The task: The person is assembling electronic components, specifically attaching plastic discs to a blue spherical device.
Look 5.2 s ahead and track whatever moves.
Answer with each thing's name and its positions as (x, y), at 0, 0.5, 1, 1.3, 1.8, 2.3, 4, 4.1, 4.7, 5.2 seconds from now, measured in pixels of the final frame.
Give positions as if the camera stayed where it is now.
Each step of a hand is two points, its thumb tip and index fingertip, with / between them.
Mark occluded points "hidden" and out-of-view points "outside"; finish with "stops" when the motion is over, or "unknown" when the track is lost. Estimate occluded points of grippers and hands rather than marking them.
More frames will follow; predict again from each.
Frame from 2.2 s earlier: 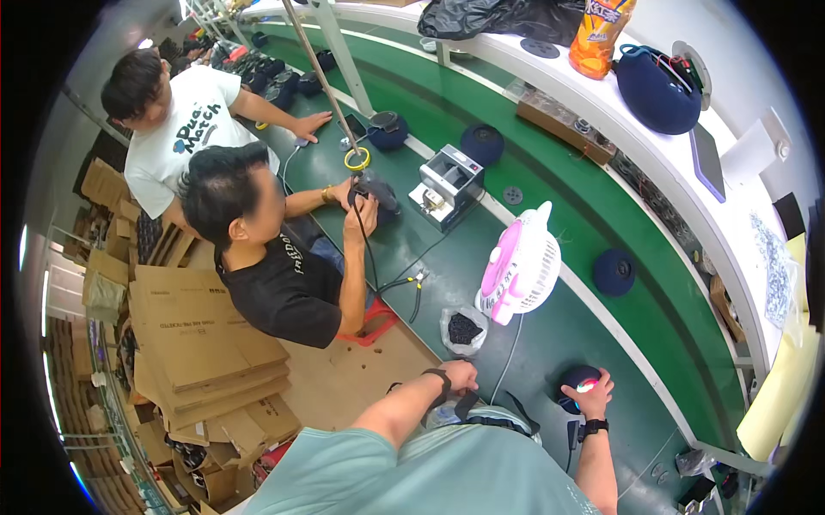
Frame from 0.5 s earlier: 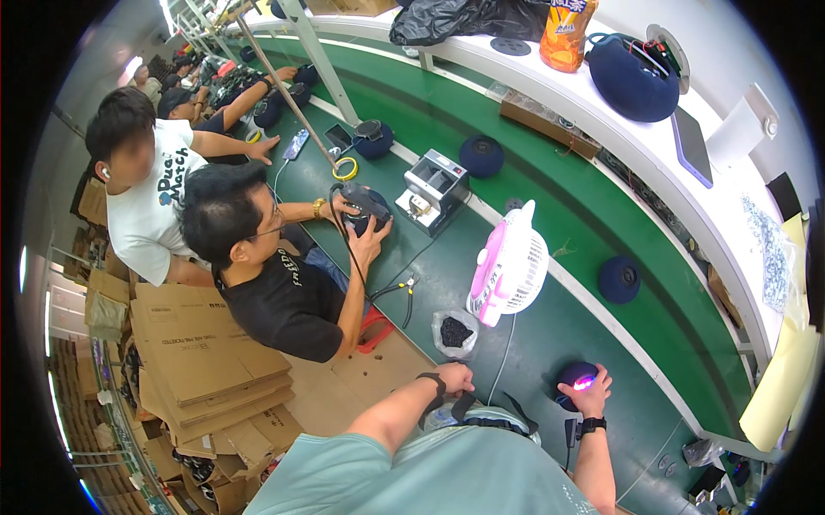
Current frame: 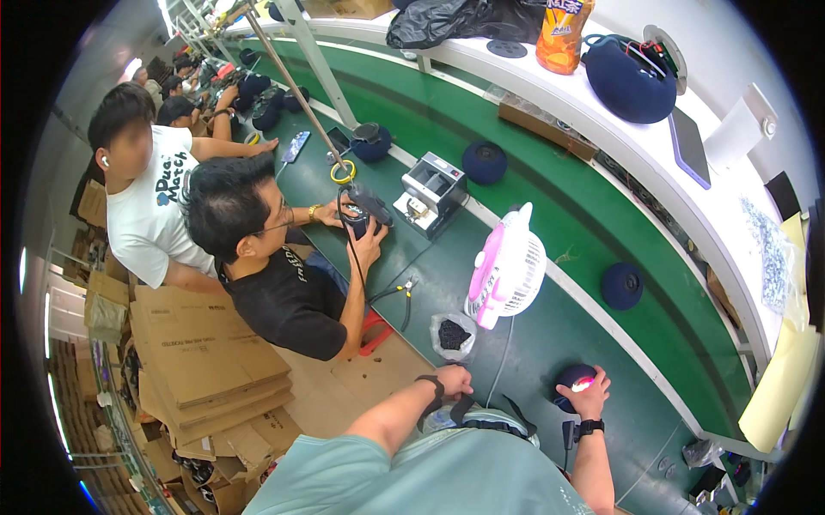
blue spherical speaker: (576, 386) (560, 384) (560, 384) (560, 384) (566, 387) (578, 412) (572, 427) (578, 436) (592, 431) (578, 448)
blue spherical speaker: (621, 286) (621, 286) (634, 291) (624, 382) (618, 396) stops
black plastic disc: (664, 463) (664, 463) (664, 463) (664, 463) (664, 463) (664, 463) (664, 463) (661, 461) (672, 436) (672, 449)
right hand: (560, 392)/(598, 369) (590, 343)/(631, 331) (618, 306)/(649, 280) (606, 391)/(646, 379) (603, 405)/(645, 399) (590, 443)/(598, 380) (655, 465)/(657, 465) (653, 462)/(653, 464) (650, 443)/(654, 439) (635, 449)/(642, 447)

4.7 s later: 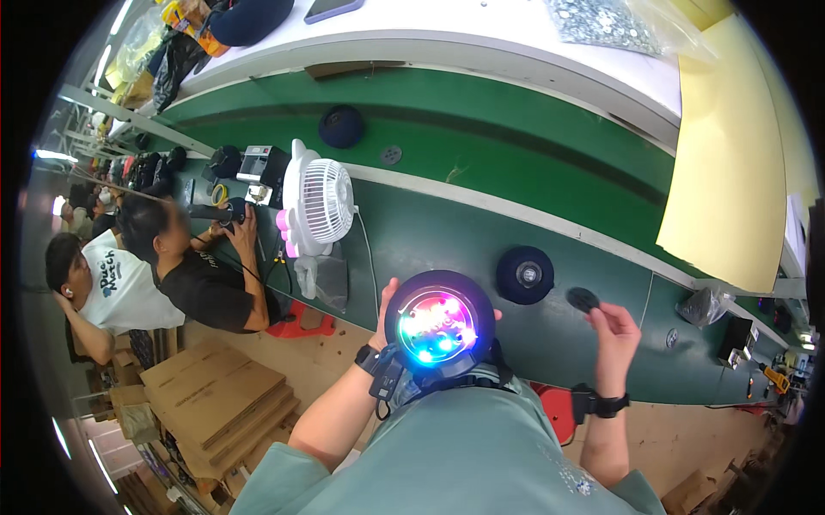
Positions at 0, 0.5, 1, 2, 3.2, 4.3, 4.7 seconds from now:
blue spherical speaker: (440, 323) (378, 345) (400, 337) (412, 341) (398, 342) (400, 341) (388, 339)
black plastic disc: (583, 300) (422, 323) (417, 318) (309, 316) (264, 320) (352, 353) (392, 352)
left hand: (391, 271)/(475, 285) (329, 284)/(434, 295) (359, 277)/(441, 292) (387, 269)/(455, 301) (394, 267)/(464, 305) (394, 264)/(447, 295) (395, 273)/(451, 297)
right hand: (594, 316)/(597, 309) (501, 333)/(497, 328) (482, 349)/(479, 315) (482, 334)/(463, 321) (489, 340)/(452, 326) (457, 406)/(416, 368) (421, 379)/(417, 322)

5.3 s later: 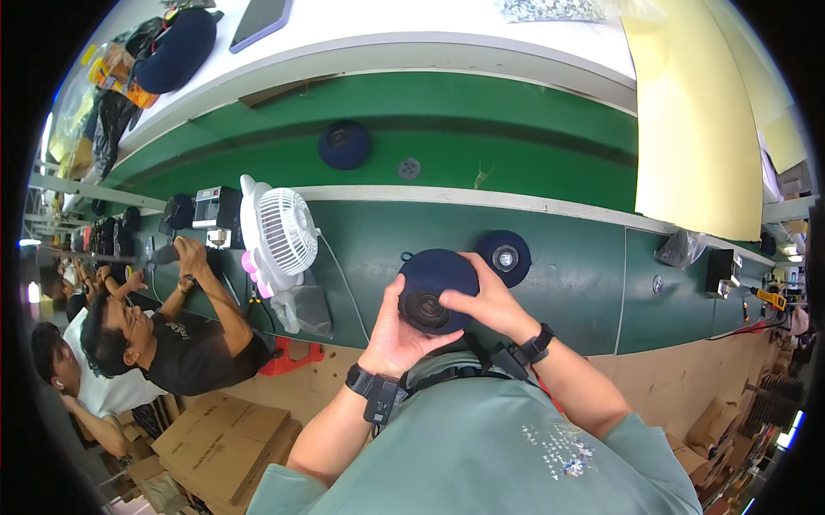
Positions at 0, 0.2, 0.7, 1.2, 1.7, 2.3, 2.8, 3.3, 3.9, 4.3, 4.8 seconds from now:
blue spherical speaker: (437, 291) (486, 241) (568, 156) (591, 154) stops
blue spherical speaker: (503, 257) (503, 257) (503, 257) (503, 257) (503, 257) (503, 257) (503, 257) (496, 257) (524, 264) (469, 277) (444, 134)
blue spherical speaker: (344, 144) (344, 144) (344, 144) (364, 151) (389, 237) (466, 276) (529, 136) (553, 151) stops
black plastic disc: (409, 169) (409, 169) (409, 169) (409, 169) (409, 169) (409, 169) (409, 169) (409, 169) (409, 169) (409, 169) (447, 170)
left hand: (402, 276)/(437, 281) (434, 273)/(448, 283) (420, 279)/(403, 273) (379, 158)/(352, 130) (320, 220)/(407, 216) (445, 322)/(475, 238) (431, 299)/(428, 272) (437, 311)/(440, 295) (450, 297)/(451, 272) (465, 292)/(448, 253) (412, 289)/(411, 279)
right hand: (442, 297)/(452, 262) (495, 244)/(495, 236) (586, 157)/(575, 161) (586, 293)/(575, 297) (483, 232)/(472, 221) (482, 319)/(464, 215) (510, 137)/(557, 135) (504, 299)/(498, 241) (579, 258)/(503, 246) (469, 325)/(495, 248) (426, 164)/(464, 120)

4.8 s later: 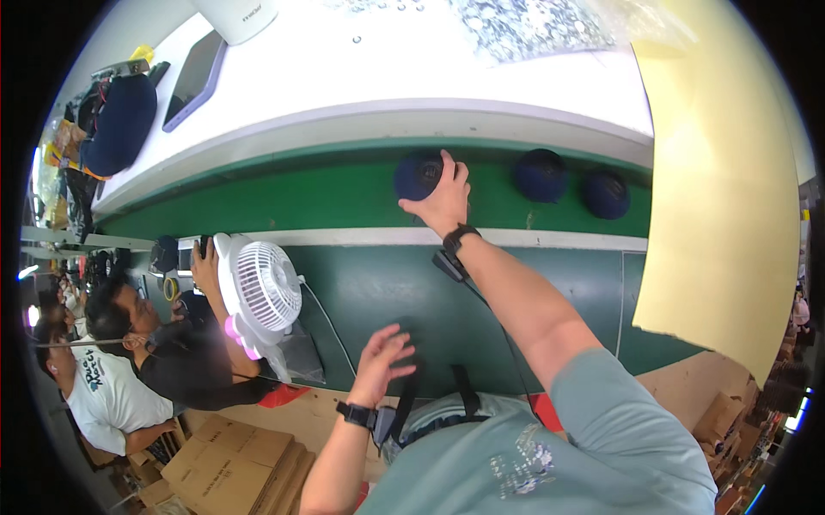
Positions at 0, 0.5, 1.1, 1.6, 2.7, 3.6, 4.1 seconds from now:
blue spherical speaker: (423, 178) (504, 178) stops
black plastic disc: (444, 207) (464, 205) (586, 273) (660, 329) (622, 409) stops
left hand: (399, 341)/(398, 327) (393, 392)/(392, 397) (392, 389)/(389, 393) (406, 382)/(403, 380) (415, 387)/(413, 355) (418, 390)/(415, 358) (396, 414)/(396, 411)
right hand: (407, 204)/(446, 153) (464, 207)/(487, 187) (527, 270)/(548, 248) (639, 326)/(653, 328) (525, 336)/(538, 313) (529, 334)/(542, 305) (532, 332)/(545, 297)

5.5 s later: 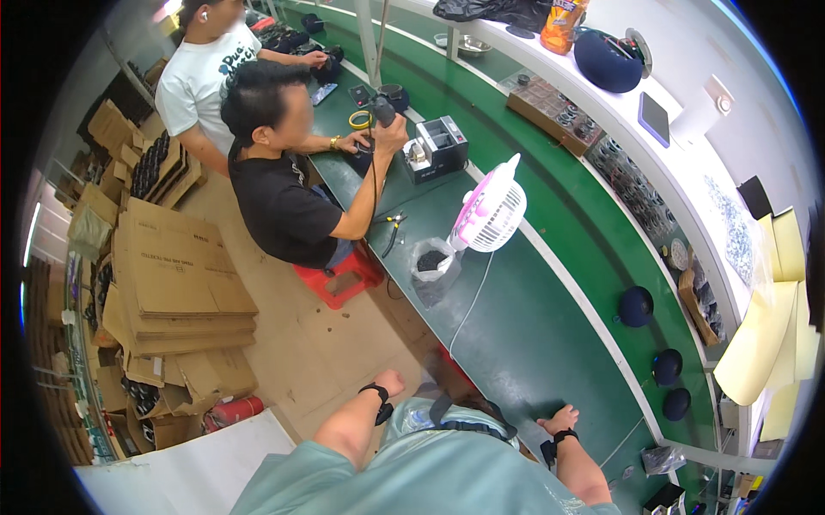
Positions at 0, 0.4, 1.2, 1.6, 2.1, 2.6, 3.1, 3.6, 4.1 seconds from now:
left hand: (402, 386)/(402, 383) (411, 379)/(409, 376) (415, 375)/(412, 372) (415, 387)/(416, 387) (412, 465)/(412, 462) (415, 437)/(409, 430) (408, 435)/(404, 429) (352, 390)/(354, 387) (329, 364)/(327, 361)
right hand: (536, 424)/(568, 410) (535, 423)/(566, 411) (533, 427)/(564, 413) (545, 423)/(577, 407) (501, 393)/(510, 374) (511, 391)/(522, 387) (517, 394)/(528, 366) (422, 345)/(428, 337) (465, 189)/(465, 176)

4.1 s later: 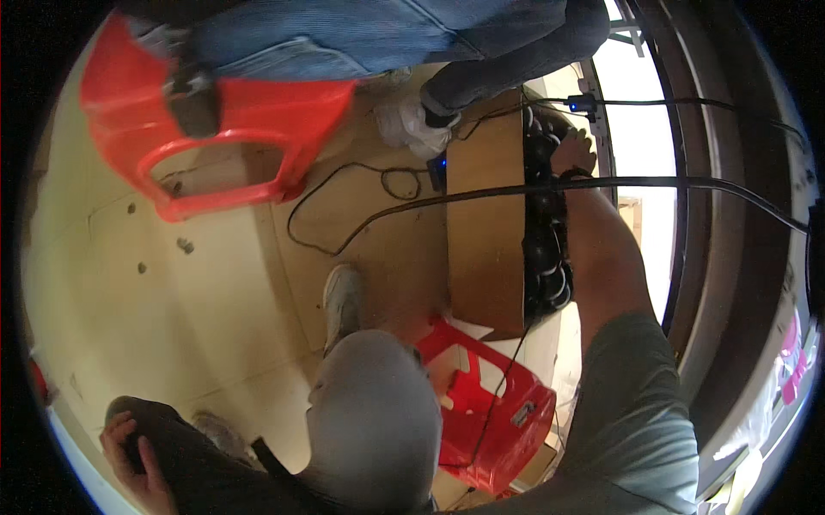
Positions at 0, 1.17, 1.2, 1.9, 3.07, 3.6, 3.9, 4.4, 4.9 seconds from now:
left hand: (140, 443)/(133, 430) (168, 370)/(156, 350) (169, 368)/(157, 348) (180, 386)/(163, 365) (157, 416)/(142, 400) (151, 453)/(146, 438) (143, 498)/(140, 485) unknown
right hand: (564, 149)/(575, 134) (560, 125)/(580, 100) (559, 127)/(579, 101) (567, 95)/(581, 96) (563, 94)/(567, 100) (368, 251)/(367, 253) outside outside/(603, 510) outside/(548, 501)

